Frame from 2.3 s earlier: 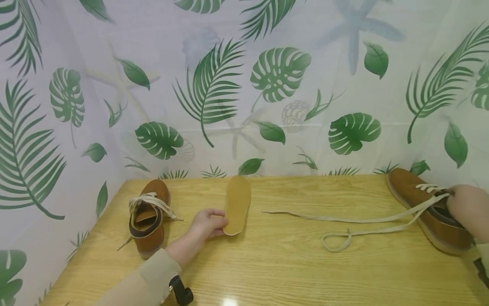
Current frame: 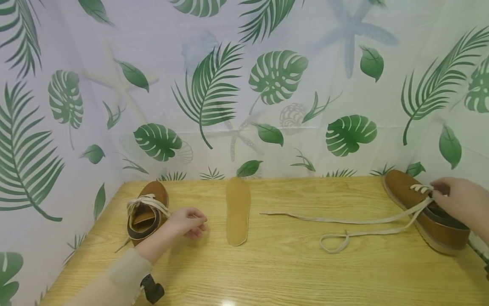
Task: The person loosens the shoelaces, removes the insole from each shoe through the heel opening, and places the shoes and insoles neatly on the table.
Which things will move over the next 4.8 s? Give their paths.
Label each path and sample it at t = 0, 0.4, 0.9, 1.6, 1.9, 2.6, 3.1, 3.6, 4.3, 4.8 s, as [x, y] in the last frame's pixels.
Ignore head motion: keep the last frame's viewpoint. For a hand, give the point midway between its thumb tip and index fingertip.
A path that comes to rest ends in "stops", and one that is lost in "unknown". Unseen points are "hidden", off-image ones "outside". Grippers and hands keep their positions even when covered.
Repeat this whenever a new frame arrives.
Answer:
left hand: [217, 215] [199, 208] [169, 202] [149, 207] [143, 209] [140, 218] [142, 220] stops

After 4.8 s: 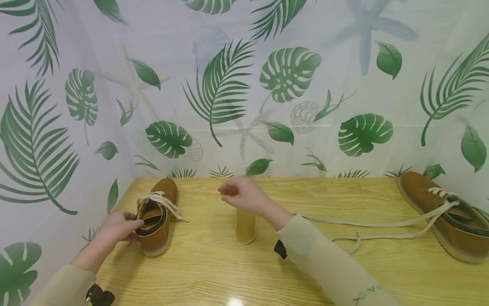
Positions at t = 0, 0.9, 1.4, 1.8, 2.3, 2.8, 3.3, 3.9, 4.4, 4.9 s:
brown leather shoe: [158, 218] [177, 208] [194, 200] [204, 196] [218, 194] [235, 198] [249, 206] [260, 219] [269, 233] [280, 244]
cream shoelace: [156, 198] [176, 188] [193, 180] [203, 177] [217, 175] [233, 179] [248, 189] [262, 203] [272, 216] [280, 231]
left hand: [156, 215] [174, 207] [191, 201] [199, 198] [213, 196] [226, 199] [236, 207] [246, 215] [253, 226] [259, 229]
right hand: [231, 191] [233, 192] [236, 192] [235, 192] [239, 190] [251, 197] [264, 208] [275, 223] [283, 237] [289, 252]

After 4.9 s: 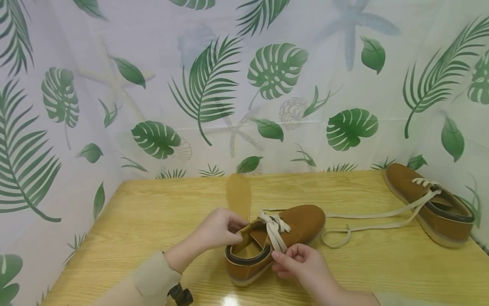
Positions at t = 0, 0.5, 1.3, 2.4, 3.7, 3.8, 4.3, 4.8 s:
brown leather shoe: [273, 241] [275, 253] [275, 257] [269, 258] stops
cream shoelace: [273, 227] [275, 241] [272, 245] [263, 246] stops
left hand: [252, 226] [255, 232] [254, 229] [248, 229] [248, 230] [248, 230] [251, 230] [265, 217]
right hand: [282, 248] [283, 262] [300, 255] [309, 234] [297, 245] stops

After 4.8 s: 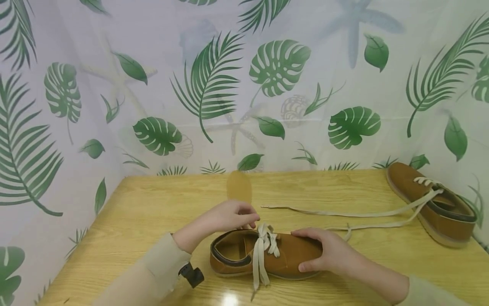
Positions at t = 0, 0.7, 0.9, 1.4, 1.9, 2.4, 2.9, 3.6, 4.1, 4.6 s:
cream shoelace: [262, 243] [262, 242] [261, 240] [257, 237] [256, 235] [256, 236] [257, 240] [256, 238] [256, 234] [256, 231]
left hand: [265, 214] [270, 222] [268, 220] [260, 213] [258, 208] [257, 206] [268, 221] [258, 214] [265, 204] [264, 189]

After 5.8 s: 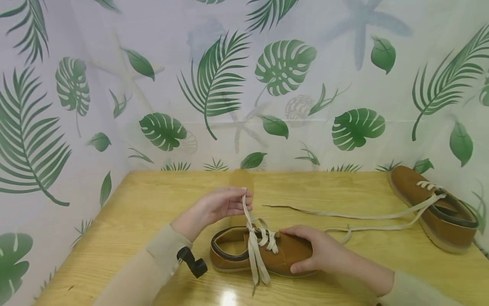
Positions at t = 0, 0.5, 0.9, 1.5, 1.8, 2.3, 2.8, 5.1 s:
left hand: [257, 192] [256, 188] [248, 180] [230, 164] [217, 158] [209, 158] [188, 150] unknown

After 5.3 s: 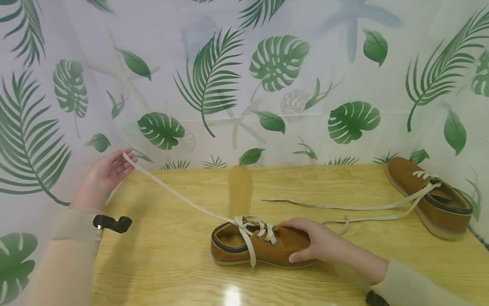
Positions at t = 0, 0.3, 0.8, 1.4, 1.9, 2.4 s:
cream shoelace: hidden [234, 221] [236, 222] [241, 223] [242, 225] [254, 229]

